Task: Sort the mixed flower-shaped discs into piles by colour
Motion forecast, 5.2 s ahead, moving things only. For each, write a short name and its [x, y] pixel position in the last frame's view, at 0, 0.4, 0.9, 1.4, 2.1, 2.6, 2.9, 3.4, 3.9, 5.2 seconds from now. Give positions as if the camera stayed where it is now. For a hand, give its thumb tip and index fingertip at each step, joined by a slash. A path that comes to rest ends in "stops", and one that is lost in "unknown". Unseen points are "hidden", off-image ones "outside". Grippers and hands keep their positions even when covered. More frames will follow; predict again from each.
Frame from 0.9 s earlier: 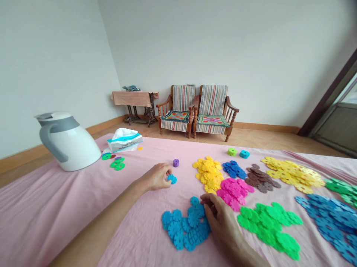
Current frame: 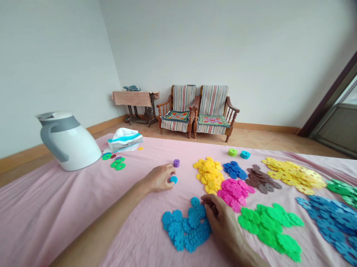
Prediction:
small blue flower disc: [195, 202] [195, 202] [195, 202] [195, 202] [195, 202] [195, 202] [192, 201] [175, 177] stops
left hand: [171, 181]/[175, 177] [193, 206]/[202, 199] [189, 205]/[195, 199] [170, 180]/[174, 176] [173, 182]/[176, 176] [192, 209]/[196, 199] [189, 206]/[192, 199] [172, 180]/[175, 176] [172, 182]/[175, 178] [200, 239]/[205, 222]
right hand: [207, 204]/[202, 200] [213, 197]/[209, 196] [210, 199]/[207, 198] [209, 200]/[205, 198] [209, 201]/[205, 199] [209, 201]/[206, 199] [209, 201]/[205, 199] [209, 202]/[205, 200] [209, 201]/[205, 199] [211, 199]/[208, 199]

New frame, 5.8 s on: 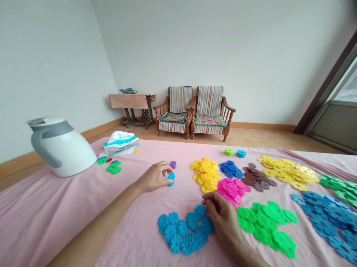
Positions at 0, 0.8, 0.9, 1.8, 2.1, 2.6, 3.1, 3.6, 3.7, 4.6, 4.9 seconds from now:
left hand: [173, 182]/[174, 176] [169, 184]/[171, 182] [169, 184]/[172, 180] [193, 235]/[198, 219] [193, 233]/[196, 218] [187, 216]/[194, 208] [192, 221]/[199, 209] [188, 213]/[198, 207] [190, 217]/[198, 207] [168, 180]/[173, 176] [169, 183]/[172, 179]

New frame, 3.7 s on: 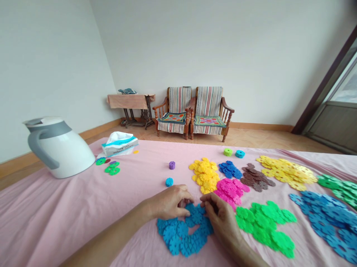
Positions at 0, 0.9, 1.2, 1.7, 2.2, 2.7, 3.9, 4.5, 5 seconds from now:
left hand: [188, 218]/[197, 207] [167, 181]/[172, 176] [168, 183]/[171, 179] [167, 184]/[171, 181] [166, 186]/[174, 181] [166, 186]/[174, 183] [172, 189]/[175, 173] [157, 194]/[165, 185] [159, 192]/[166, 189]
right hand: [205, 201]/[201, 202] [204, 202]/[200, 202] [205, 203]/[200, 203] [204, 203]/[200, 203] [204, 203]/[200, 203] [204, 203]/[200, 203] [204, 203]/[200, 203] [194, 198]/[183, 193] [180, 189]/[171, 186]

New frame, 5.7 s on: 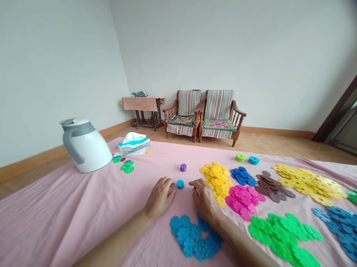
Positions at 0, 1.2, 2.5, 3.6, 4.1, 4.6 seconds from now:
left hand: [173, 191]/[177, 187] [182, 188]/[187, 184] [191, 192]/[192, 189] [179, 184]/[184, 180] [181, 185]/[184, 182] [183, 189]/[187, 180]
right hand: [196, 189]/[188, 185] [228, 209]/[218, 209] [227, 210]/[218, 210] stops

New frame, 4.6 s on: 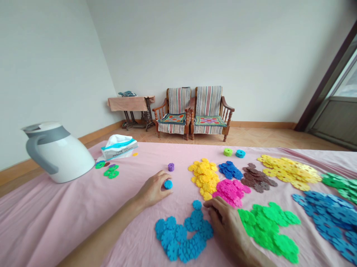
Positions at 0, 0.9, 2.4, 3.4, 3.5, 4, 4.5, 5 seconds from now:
small blue flower disc: [197, 205] [197, 205] [195, 206] [168, 183] stops
left hand: [170, 191]/[174, 181] [170, 187]/[174, 178] [193, 215]/[198, 206] [165, 186]/[169, 182] [165, 186]/[169, 183] [165, 187]/[171, 179] [182, 221]/[188, 214] [191, 238]/[197, 222]
right hand: [210, 208]/[203, 210] [210, 207]/[203, 210] [217, 204]/[209, 203] stops

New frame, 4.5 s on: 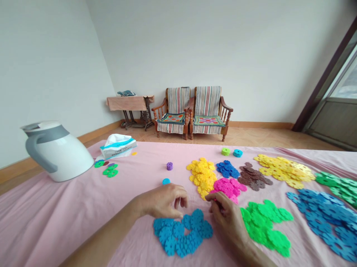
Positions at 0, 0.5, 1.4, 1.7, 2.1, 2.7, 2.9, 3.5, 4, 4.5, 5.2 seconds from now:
small blue flower disc: hidden hidden [187, 220] [187, 220] [187, 220] [188, 220] [185, 205] [166, 180] [166, 180] [166, 180] hidden
left hand: [180, 218]/[186, 211] [188, 233]/[194, 219] [161, 183]/[166, 179] [163, 184]/[166, 180] [175, 203]/[178, 200] [189, 228]/[191, 219] [180, 210]/[186, 205] [164, 183]/[168, 180] [165, 183]/[170, 178] [193, 228]/[211, 222] [177, 194]/[183, 188]

